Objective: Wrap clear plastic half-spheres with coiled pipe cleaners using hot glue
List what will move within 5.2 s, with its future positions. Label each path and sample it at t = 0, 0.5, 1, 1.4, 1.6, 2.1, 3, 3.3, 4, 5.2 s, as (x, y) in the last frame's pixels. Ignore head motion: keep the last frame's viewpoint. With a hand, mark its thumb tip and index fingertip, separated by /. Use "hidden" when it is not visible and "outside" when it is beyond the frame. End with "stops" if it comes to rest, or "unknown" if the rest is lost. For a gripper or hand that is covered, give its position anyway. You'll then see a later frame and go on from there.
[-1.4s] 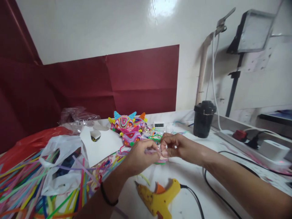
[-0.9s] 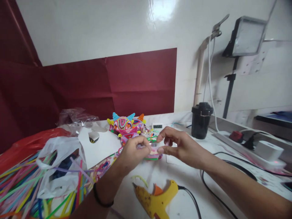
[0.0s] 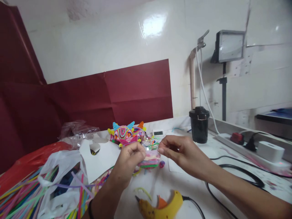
pipe-cleaner-wrapped plastic half-sphere: (150, 159) (150, 158) (151, 157) (150, 156) (150, 156) (150, 157) (150, 159) (151, 161) (152, 161) (153, 164)
left hand: (146, 154)/(143, 157) (145, 154)/(143, 158) (145, 154)/(141, 159) (143, 153)/(141, 158) (143, 153)/(140, 159) (141, 154)/(140, 159) (141, 155)/(139, 162) (141, 157)/(140, 162) (141, 152)/(143, 159) (154, 163)/(151, 164)
right hand: (159, 148)/(163, 155) (158, 151)/(163, 156) (158, 151)/(164, 155) (157, 150)/(164, 155) (156, 152)/(165, 155) (155, 152)/(165, 155) (158, 154)/(156, 147) (160, 154)/(162, 156) (163, 156)/(165, 156) (157, 162)/(156, 164)

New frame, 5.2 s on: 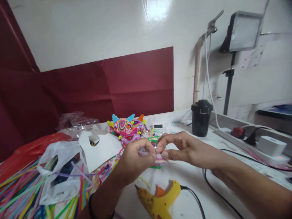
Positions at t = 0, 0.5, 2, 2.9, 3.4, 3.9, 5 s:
pipe-cleaner-wrapped plastic half-sphere: (154, 157) (156, 157) (155, 154) (118, 135) (113, 133) (115, 133) (130, 140)
yellow hot glue gun: (161, 201) (161, 201) (161, 201) (151, 201) (149, 201) (146, 201) (165, 135)
left hand: (155, 156)/(152, 156) (158, 156)/(151, 157) (153, 150)/(147, 152) (113, 129)/(108, 133) (105, 128)/(102, 127) (108, 128)/(106, 128) (129, 137)/(124, 141)
right hand: (159, 155)/(158, 156) (159, 157)/(158, 155) (162, 156)/(156, 139) (175, 206)/(163, 198) (165, 200)/(152, 197) (176, 203)/(151, 196) (166, 145)/(158, 140)

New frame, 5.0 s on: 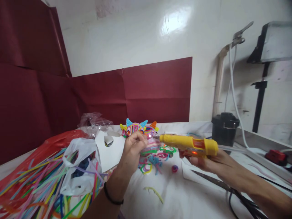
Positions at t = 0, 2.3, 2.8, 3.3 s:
pipe-cleaner-wrapped plastic half-sphere: (149, 145) (153, 144) (155, 144) (153, 148)
yellow hot glue gun: (190, 145) (228, 135) (229, 135) (210, 146)
left hand: (147, 142)/(143, 145) (147, 142)/(142, 145) (149, 143)/(143, 147) (153, 145)/(147, 148)
right hand: (188, 157)/(176, 150) (225, 153)/(206, 148) (224, 153)/(209, 151) (210, 163)/(196, 161)

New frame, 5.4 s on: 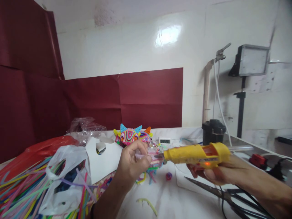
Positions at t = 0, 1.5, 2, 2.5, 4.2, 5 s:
right hand: (201, 172)/(192, 174) (205, 173)/(198, 173) unknown

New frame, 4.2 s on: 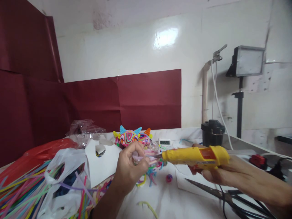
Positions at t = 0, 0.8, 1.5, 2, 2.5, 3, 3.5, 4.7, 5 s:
pipe-cleaner-wrapped plastic half-sphere: (147, 158) (147, 158) (148, 157) (148, 157) (147, 155) (142, 151) (144, 154) (161, 174) (163, 173)
yellow hot glue gun: (197, 157) (198, 157) (197, 157) (197, 158) (200, 159) (178, 202) (171, 218) outside outside
left hand: (148, 158)/(143, 161) (147, 159)/(141, 161) (148, 158)/(142, 161) (148, 157)/(142, 161) (145, 155)/(139, 158) (140, 152)/(134, 155) (143, 155)/(137, 158) (161, 180)/(158, 181) (163, 178)/(158, 179)
right hand: (198, 170)/(191, 172) (200, 168)/(187, 170) (199, 170)/(190, 173) (199, 171)/(187, 170) (200, 176)/(185, 163) (188, 211)/(177, 196) outside (173, 177)/(172, 176) (174, 177)/(175, 178)

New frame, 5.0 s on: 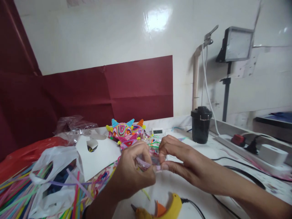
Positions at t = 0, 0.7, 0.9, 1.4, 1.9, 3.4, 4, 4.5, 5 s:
pipe-cleaner-wrapped plastic half-sphere: (151, 162) (151, 163) (151, 162) (151, 162) (153, 162) (126, 146) (123, 145) (129, 147) (130, 149)
yellow hot glue gun: (162, 210) (162, 210) (162, 210) (162, 210) (162, 210) (148, 212) (160, 185) (175, 152) (166, 153)
left hand: (151, 167)/(145, 168) (154, 165)/(145, 164) (154, 164)/(144, 163) (154, 164)/(144, 163) (154, 160)/(144, 161) (123, 135)/(116, 144) (118, 135)/(115, 140) (126, 138)/(122, 144) (129, 139)/(125, 145)
right hand: (161, 164)/(161, 166) (162, 163)/(164, 166) (163, 162)/(161, 165) (160, 160)/(161, 164) (160, 165)/(156, 159) (166, 214)/(161, 217) unknown

